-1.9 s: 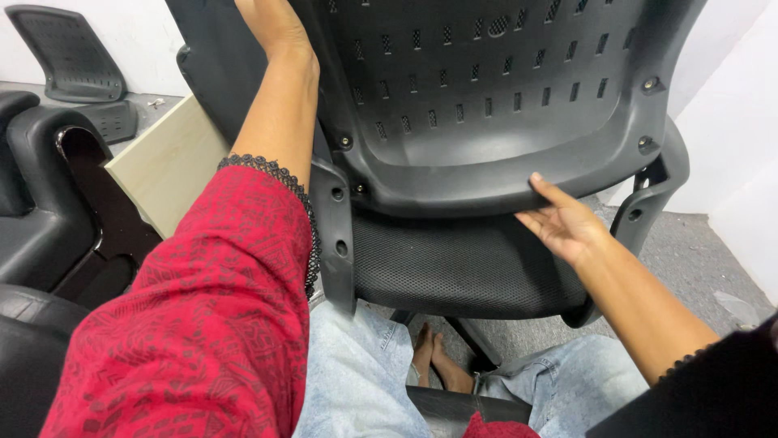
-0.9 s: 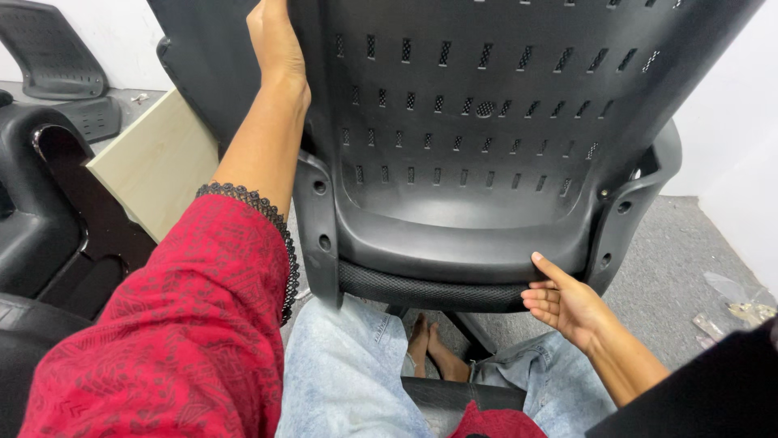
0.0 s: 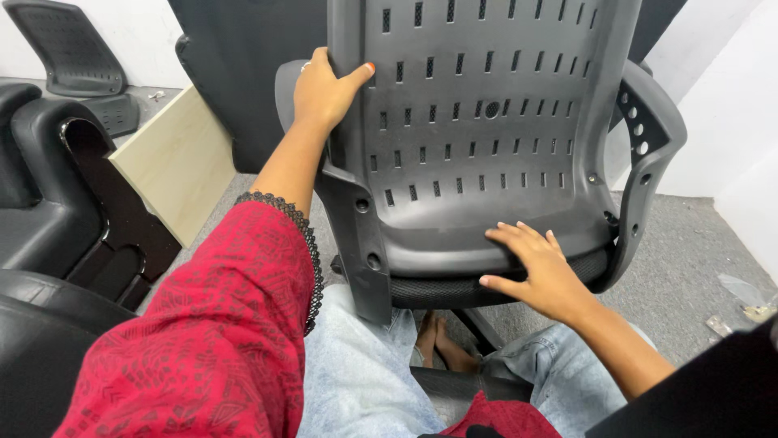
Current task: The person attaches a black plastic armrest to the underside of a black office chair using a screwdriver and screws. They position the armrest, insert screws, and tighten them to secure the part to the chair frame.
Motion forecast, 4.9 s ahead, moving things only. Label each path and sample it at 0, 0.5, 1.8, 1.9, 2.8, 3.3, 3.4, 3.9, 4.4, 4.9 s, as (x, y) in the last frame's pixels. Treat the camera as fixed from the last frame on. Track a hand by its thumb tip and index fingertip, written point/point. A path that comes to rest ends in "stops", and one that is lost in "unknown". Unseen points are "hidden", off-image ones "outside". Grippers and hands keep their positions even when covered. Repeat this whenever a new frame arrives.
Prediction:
black slotted plastic chair backrest: (480, 107) (465, 118) (459, 98) (460, 107) (467, 145) stops
left hand: (372, 69)/(329, 51) (353, 102)/(316, 90) (466, 166)/(445, 129) (493, 190)/(474, 151) (718, 398)/(708, 343) outside outside outside outside outside
right hand: (485, 283)/(491, 235) (480, 279)/(487, 235) (493, 278)/(495, 236) (504, 277)/(508, 238) (683, 417)/(708, 396) outside outside outside outside outside

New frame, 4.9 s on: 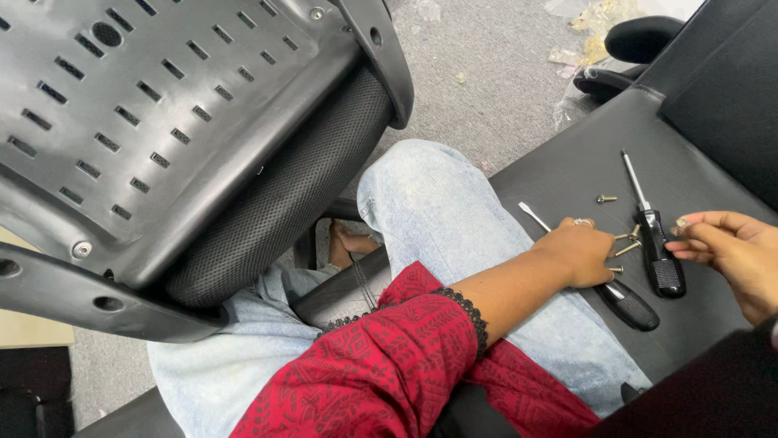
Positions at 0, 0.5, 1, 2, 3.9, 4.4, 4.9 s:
black slotted plastic chair backrest: (122, 79) (122, 79) (122, 79) (122, 79) (65, 116) (71, 101) (132, 35)
black office chair with mesh seat and armrests: (286, 195) (286, 195) (286, 195) (286, 195) (286, 195) (309, 173) (306, 195)
small metal screw: (681, 226) (626, 241) (591, 223) (294, 184) (189, 252) (207, 251) (36, 239)
left hand: (611, 278)/(606, 256) (621, 276)/(611, 255) (594, 247)/(577, 237) (289, 174)/(274, 153) unknown
right hand: (692, 227)/(685, 225) (636, 240)/(622, 235) (599, 222)/(589, 212) (299, 192)/(295, 172) (190, 256)/(191, 244) (209, 258)/(210, 243) (53, 243)/(43, 222)

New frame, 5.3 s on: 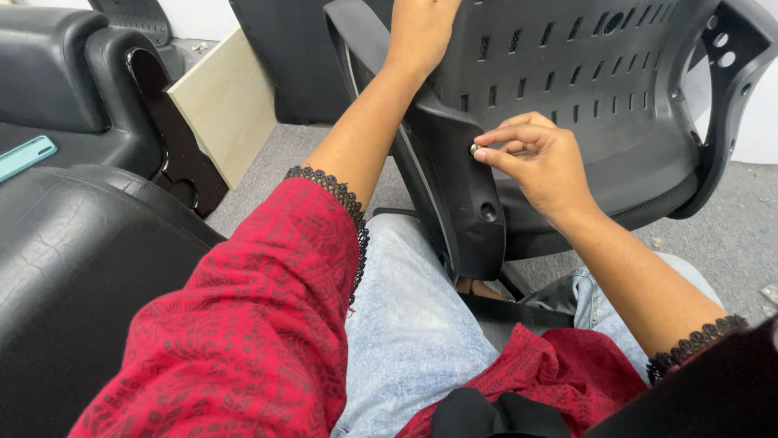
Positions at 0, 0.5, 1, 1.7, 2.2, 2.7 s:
black slotted plastic chair backrest: (583, 67) (582, 72) (585, 70) (565, 81) (555, 85) (544, 89)
black office chair with mesh seat and armrests: (535, 241) (542, 238) (535, 240) (518, 225) (456, 188) (458, 178)
left hand: (458, 2)/(450, 6) (459, 4)/(449, 11) (461, 2)/(451, 12) (472, 33)/(463, 38) unknown
right hand: (482, 156)/(481, 143) (493, 158)/(483, 149) (483, 147)/(495, 122) (479, 152)/(472, 141) (476, 163)/(472, 148) (479, 163)/(474, 148)

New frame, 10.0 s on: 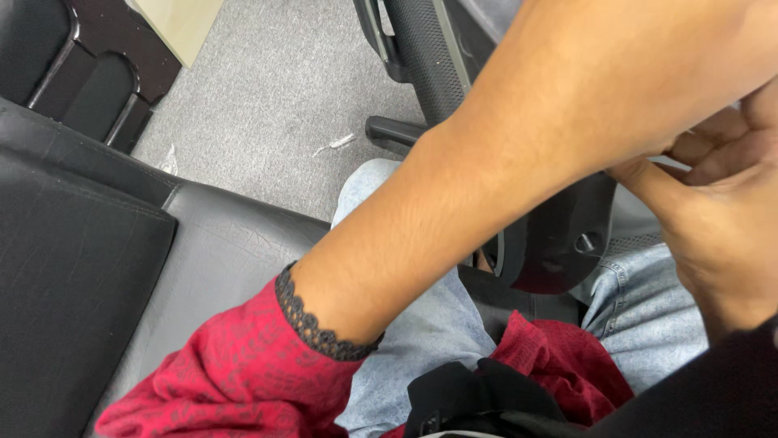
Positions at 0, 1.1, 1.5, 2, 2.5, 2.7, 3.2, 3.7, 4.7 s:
black office chair with mesh seat and armrests: (553, 237) (639, 291) (667, 307) (728, 319) outside outside outside outside (616, 294)
right hand: (613, 142)/(663, 89) (619, 123)/(646, 103) (645, 156)/(661, 126) (762, 301)/(769, 275) outside outside outside outside (693, 398)/(714, 303)

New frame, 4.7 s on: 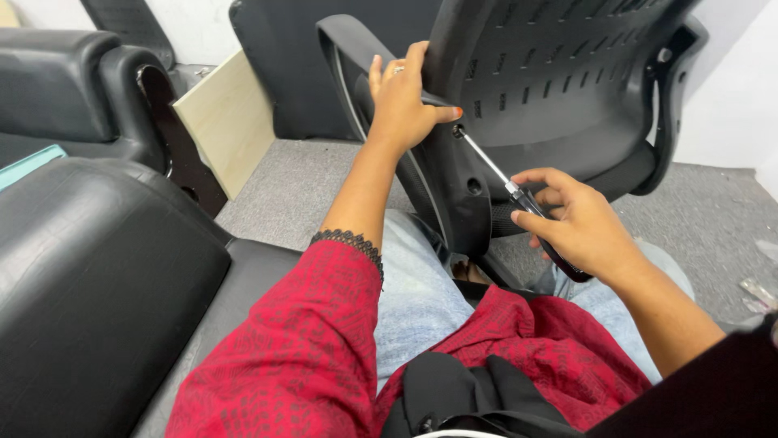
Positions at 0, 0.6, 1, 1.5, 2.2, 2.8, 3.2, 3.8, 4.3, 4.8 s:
black slotted plastic chair backrest: (553, 61) (560, 67) (568, 56) (564, 60) (555, 62) (554, 65) (549, 74) stops
black-handled Phillips screwdriver: (519, 195) (507, 193) (502, 191) (500, 197) (509, 181) (491, 190) (491, 190) (496, 189) stops
right hand: (517, 219)/(515, 183) (509, 210)/(508, 175) (501, 198)/(498, 181) (506, 193)/(492, 180) (531, 205)/(533, 168) (503, 223)/(514, 180) (510, 209)/(518, 177) (519, 217)/(514, 178) (526, 197)/(518, 176) (530, 210)/(537, 191)

